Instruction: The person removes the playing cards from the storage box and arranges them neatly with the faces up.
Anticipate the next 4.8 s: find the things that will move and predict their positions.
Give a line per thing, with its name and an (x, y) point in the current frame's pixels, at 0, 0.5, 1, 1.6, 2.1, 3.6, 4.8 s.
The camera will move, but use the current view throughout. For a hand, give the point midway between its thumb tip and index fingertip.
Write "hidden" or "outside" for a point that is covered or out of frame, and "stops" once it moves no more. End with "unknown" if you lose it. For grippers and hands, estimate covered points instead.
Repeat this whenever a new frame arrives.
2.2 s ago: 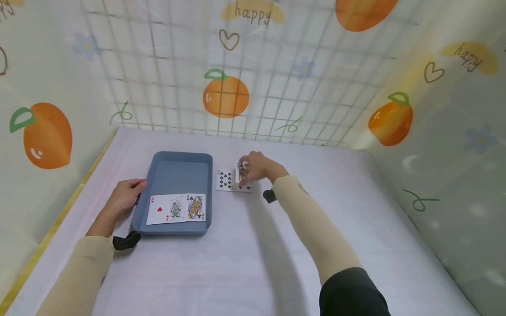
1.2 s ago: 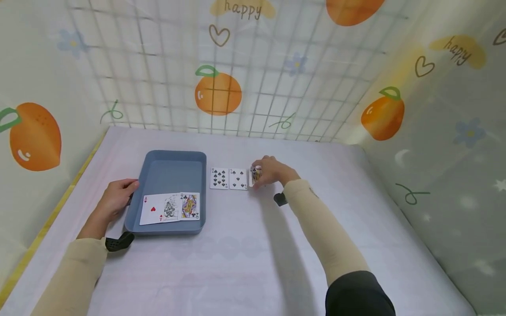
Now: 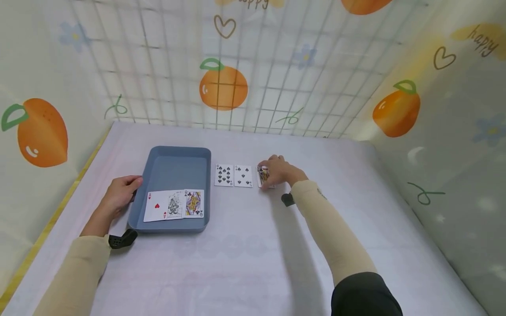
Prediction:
right hand: (276, 176) (277, 169) (266, 161) (248, 158) (238, 157) (197, 175) (176, 195)

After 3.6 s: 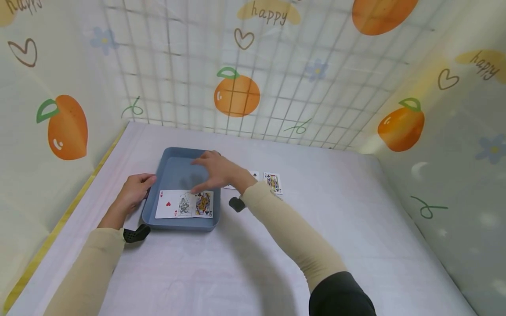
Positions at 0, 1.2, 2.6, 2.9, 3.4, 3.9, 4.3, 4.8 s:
ace of hearts card: (168, 204) (168, 204) (165, 204) (165, 204) (168, 201) (178, 196) (185, 193) (198, 189)
right hand: (210, 176) (188, 194) (183, 203) (183, 202) (185, 199) (193, 194) (200, 191) (214, 189)

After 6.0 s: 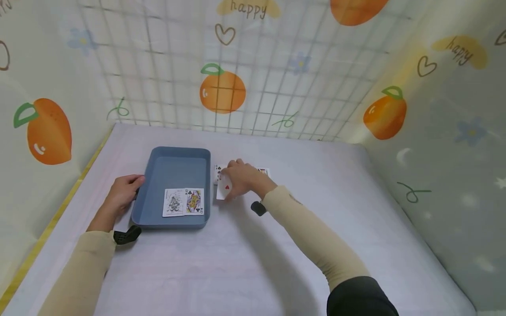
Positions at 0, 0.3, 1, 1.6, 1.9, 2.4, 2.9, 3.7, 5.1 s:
ace of hearts card: (225, 187) (227, 193) (222, 200) (222, 203) stops
right hand: (240, 185) (242, 193) (236, 201) (235, 202) (236, 195) (232, 188) (216, 185) (196, 189) (204, 197)

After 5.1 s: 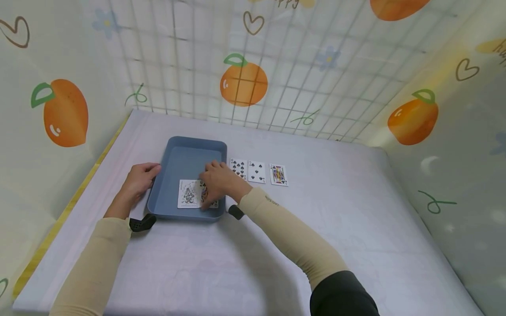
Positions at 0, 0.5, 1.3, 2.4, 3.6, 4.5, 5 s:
queen of clubs card: (206, 194) (206, 194) (207, 190) (217, 178) (260, 185) (269, 201) (269, 202)
right hand: (219, 192) (220, 192) (221, 190) (229, 178) (269, 186) (277, 200) (276, 203)

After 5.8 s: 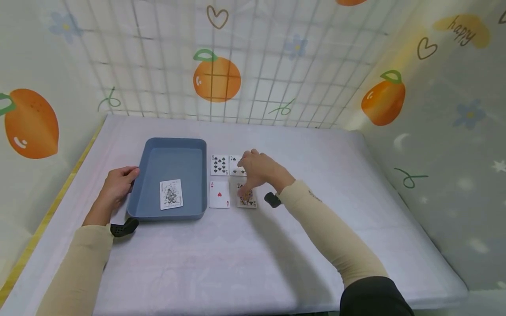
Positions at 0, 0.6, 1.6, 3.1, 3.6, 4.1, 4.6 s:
right hand: (255, 179) (240, 171) (217, 175) (190, 186) (185, 188) (182, 192) (183, 192)

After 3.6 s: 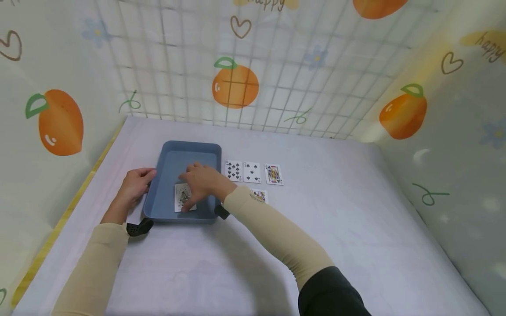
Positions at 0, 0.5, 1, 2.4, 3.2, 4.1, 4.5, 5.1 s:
joker playing card: (185, 197) (184, 198) (183, 197) (194, 189) (210, 182) (242, 181) (254, 184) (269, 188)
right hand: (199, 192) (196, 195) (197, 196) (208, 188) (226, 183) (256, 184) (268, 185) (282, 191)

